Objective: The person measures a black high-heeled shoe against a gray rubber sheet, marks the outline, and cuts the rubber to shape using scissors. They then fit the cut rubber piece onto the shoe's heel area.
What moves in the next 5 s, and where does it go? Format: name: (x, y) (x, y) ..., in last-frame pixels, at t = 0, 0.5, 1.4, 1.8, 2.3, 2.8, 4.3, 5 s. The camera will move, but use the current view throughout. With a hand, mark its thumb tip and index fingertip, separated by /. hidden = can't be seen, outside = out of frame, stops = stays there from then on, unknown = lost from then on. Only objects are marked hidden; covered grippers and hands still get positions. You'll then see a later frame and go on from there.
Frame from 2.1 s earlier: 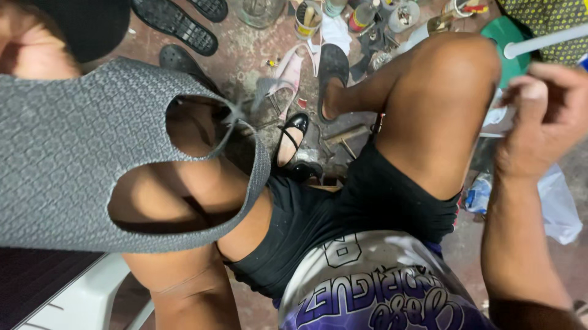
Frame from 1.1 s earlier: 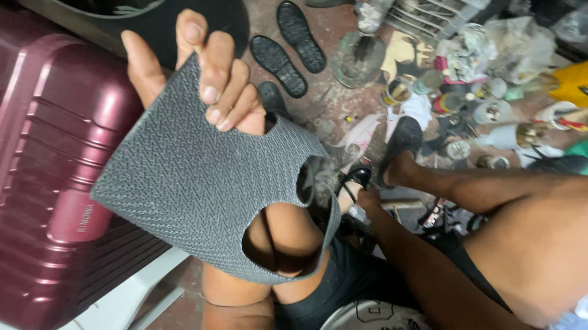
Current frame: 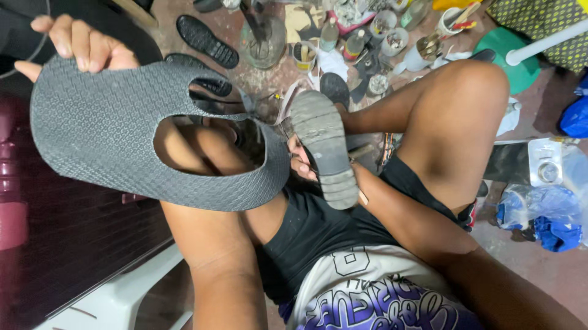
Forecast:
gray rubber sheet with cutouts: (133, 128) (168, 177) (68, 1) outside outside outside outside (334, 141)
black patent heeled shoe with ankle strap: (323, 147) (351, 126) (384, 84) outside (300, 14) (302, 13) (228, 1) (414, 120)
left hand: (6, 72)/(43, 38) (87, 155)/(105, 135) outside outside outside (226, 14)/outside (191, 47)/(220, 26) (342, 117)/(344, 92)
right hand: (306, 137)/(293, 150) (350, 115)/(319, 127) (381, 67)/(332, 72) outside (306, 7)/outside (316, 4)/outside (280, 43)/outside (430, 95)/(418, 87)

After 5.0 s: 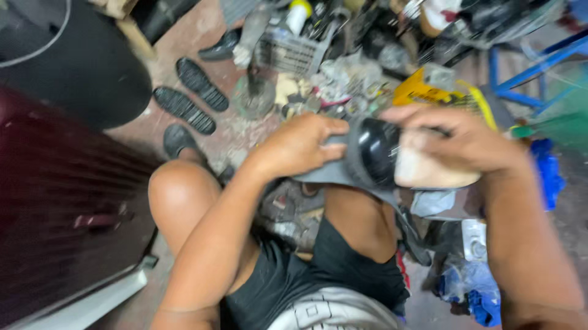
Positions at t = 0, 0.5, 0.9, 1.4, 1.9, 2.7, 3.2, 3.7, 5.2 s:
gray rubber sheet with cutouts: (335, 168) (362, 150) (331, 142) (292, 135) (239, 116) (260, 99) (227, 110) (238, 109) (268, 116)
black patent heeled shoe with ankle strap: (409, 156) (417, 173) (386, 172) (351, 165) (296, 156) (275, 182) (291, 161) (277, 187) (285, 186)
left hand: (346, 148)/(350, 129) (339, 143)/(329, 166) (321, 150)/(318, 155) (282, 117)/(310, 107) (225, 119)/(271, 103) (211, 129)/(257, 105) (220, 105)/(263, 103) (183, 116)/(261, 113) (236, 136)/(257, 127)
right hand: (415, 144)/(405, 137) (415, 168)/(411, 155) (391, 168)/(389, 162) (351, 170)/(337, 152) (308, 156)/(306, 150) (303, 226)/(303, 165) (329, 167)/(306, 159) (309, 208)/(304, 176) (314, 217)/(318, 184)

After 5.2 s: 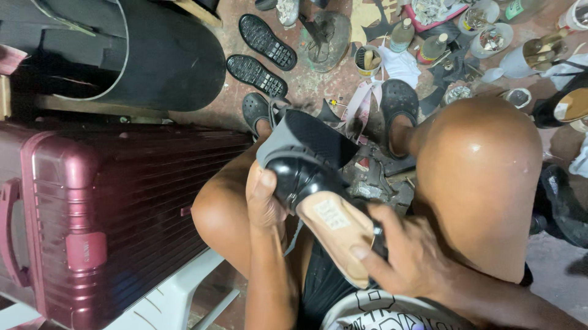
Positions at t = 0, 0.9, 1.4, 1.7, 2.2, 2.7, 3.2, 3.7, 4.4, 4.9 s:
gray rubber sheet with cutouts: (303, 139) (279, 134) (277, 133) (279, 132) (297, 128) (312, 148) (319, 154) (334, 143) (318, 147) (294, 141)
black patent heeled shoe with ankle strap: (326, 213) (369, 166) (352, 176) (357, 173) (343, 201) (303, 243) (301, 243) (307, 236) (327, 238) (352, 199)
left hand: (267, 175)/(295, 147) (284, 144)/(311, 158) (306, 146)/(315, 155) (310, 136)/(300, 163) (305, 157)/(321, 146) (265, 199)/(300, 178) (272, 188)/(306, 166) (288, 169)/(308, 159) (304, 184)/(318, 158) (314, 160)/(323, 156)
right hand: (361, 242)/(368, 202) (408, 168)/(386, 161) (394, 180)/(379, 164) (408, 168)/(389, 159) (401, 198)/(367, 171) (306, 288)/(323, 208) (323, 245)/(325, 214) (342, 208)/(340, 195) (357, 200)/(348, 193) (380, 238)/(371, 195)

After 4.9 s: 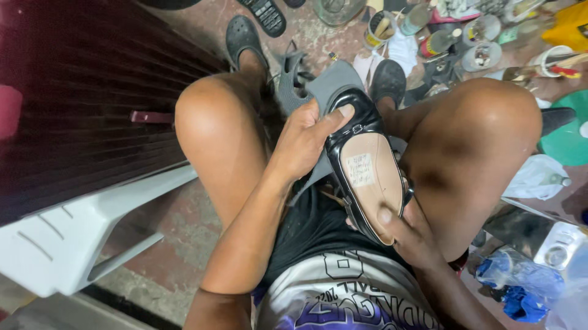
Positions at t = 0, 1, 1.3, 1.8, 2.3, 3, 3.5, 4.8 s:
gray rubber sheet with cutouts: (326, 84) (334, 87) (341, 90) (367, 93) (363, 88) (318, 95) (312, 96) (308, 128)
black patent heeled shoe with ankle strap: (365, 165) (373, 168) (372, 172) (363, 181) (368, 173) (380, 159) (379, 153) (315, 105)
left hand: (344, 111)/(349, 111) (314, 105)/(328, 139) (327, 118)/(346, 126) (341, 134)/(364, 116) (351, 118)/(364, 113) (349, 104)/(327, 128) (343, 95)/(338, 115) (320, 98)/(339, 98)
right hand: (385, 209)/(377, 168) (389, 194)/(382, 172) (385, 197)/(382, 173) (361, 232)/(392, 177) (380, 213)/(386, 174) (428, 165)/(376, 169) (425, 149)/(369, 159) (351, 131)/(362, 111)

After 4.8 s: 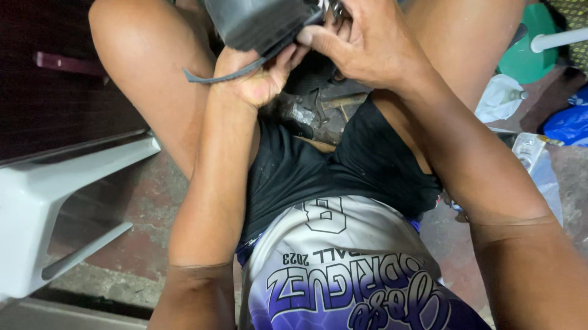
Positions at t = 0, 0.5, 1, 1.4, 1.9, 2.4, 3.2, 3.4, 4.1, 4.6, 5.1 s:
gray rubber sheet with cutouts: (262, 60) (273, 52) outside (325, 21) (310, 45) (343, 36) (329, 45) (328, 46) (350, 45) (328, 55) (265, 60)
black patent heeled shoe with ankle strap: (262, 20) (259, 15) (343, 102) (350, 134) (349, 140) (364, 138) (371, 138) (372, 137) (368, 144) (340, 151) (253, 145)
left hand: (270, 18)/(292, 16) (276, 19)/(304, 34) (307, 25)/(324, 14) (317, 75)/(325, 62) (293, 108)/(305, 90) (350, 77)/(348, 82) (322, 76)/(325, 96) (320, 88)/(324, 99) (358, 94)/(361, 88) (321, 98)/(322, 97) (242, 89)/(248, 92)
right hand: (307, 40)/(316, 13) (316, 30)/(318, 15) (375, 72)/(370, 17) (366, 142)/(364, 87) (354, 158)/(381, 90) (373, 124)/(378, 81) (373, 117)/(365, 79) (375, 115)/(364, 79) (378, 130)/(390, 73) (387, 136)/(407, 67) (481, 107)/(469, 102)

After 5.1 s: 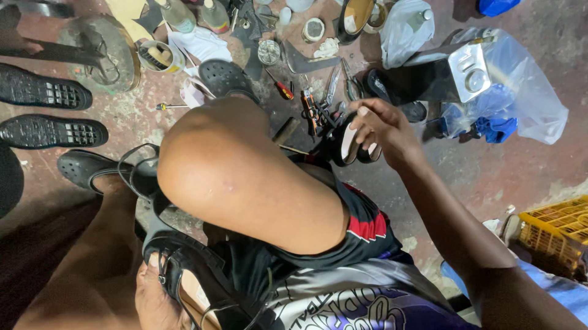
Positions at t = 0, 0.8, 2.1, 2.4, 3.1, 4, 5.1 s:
gray rubber sheet with cutouts: (154, 211) (183, 212) (175, 182) (162, 183) (169, 197) (177, 200) (182, 201)
black patent heeled shoe with ankle strap: (195, 289) (208, 276) (214, 252) (209, 251) (239, 274) (243, 286) (255, 272)
thin yellowish marking pen: hidden hidden hidden hidden (362, 137) (319, 181) (255, 226)
left hand: (150, 256)/(161, 247) (180, 255)/(183, 254) (181, 223)/(187, 217) (176, 219)/(183, 210) (201, 230)/(210, 220) (194, 237)/(212, 219) (213, 231)/(221, 216)
right hand: (360, 114)/(350, 110) (304, 131)/(304, 130) unknown

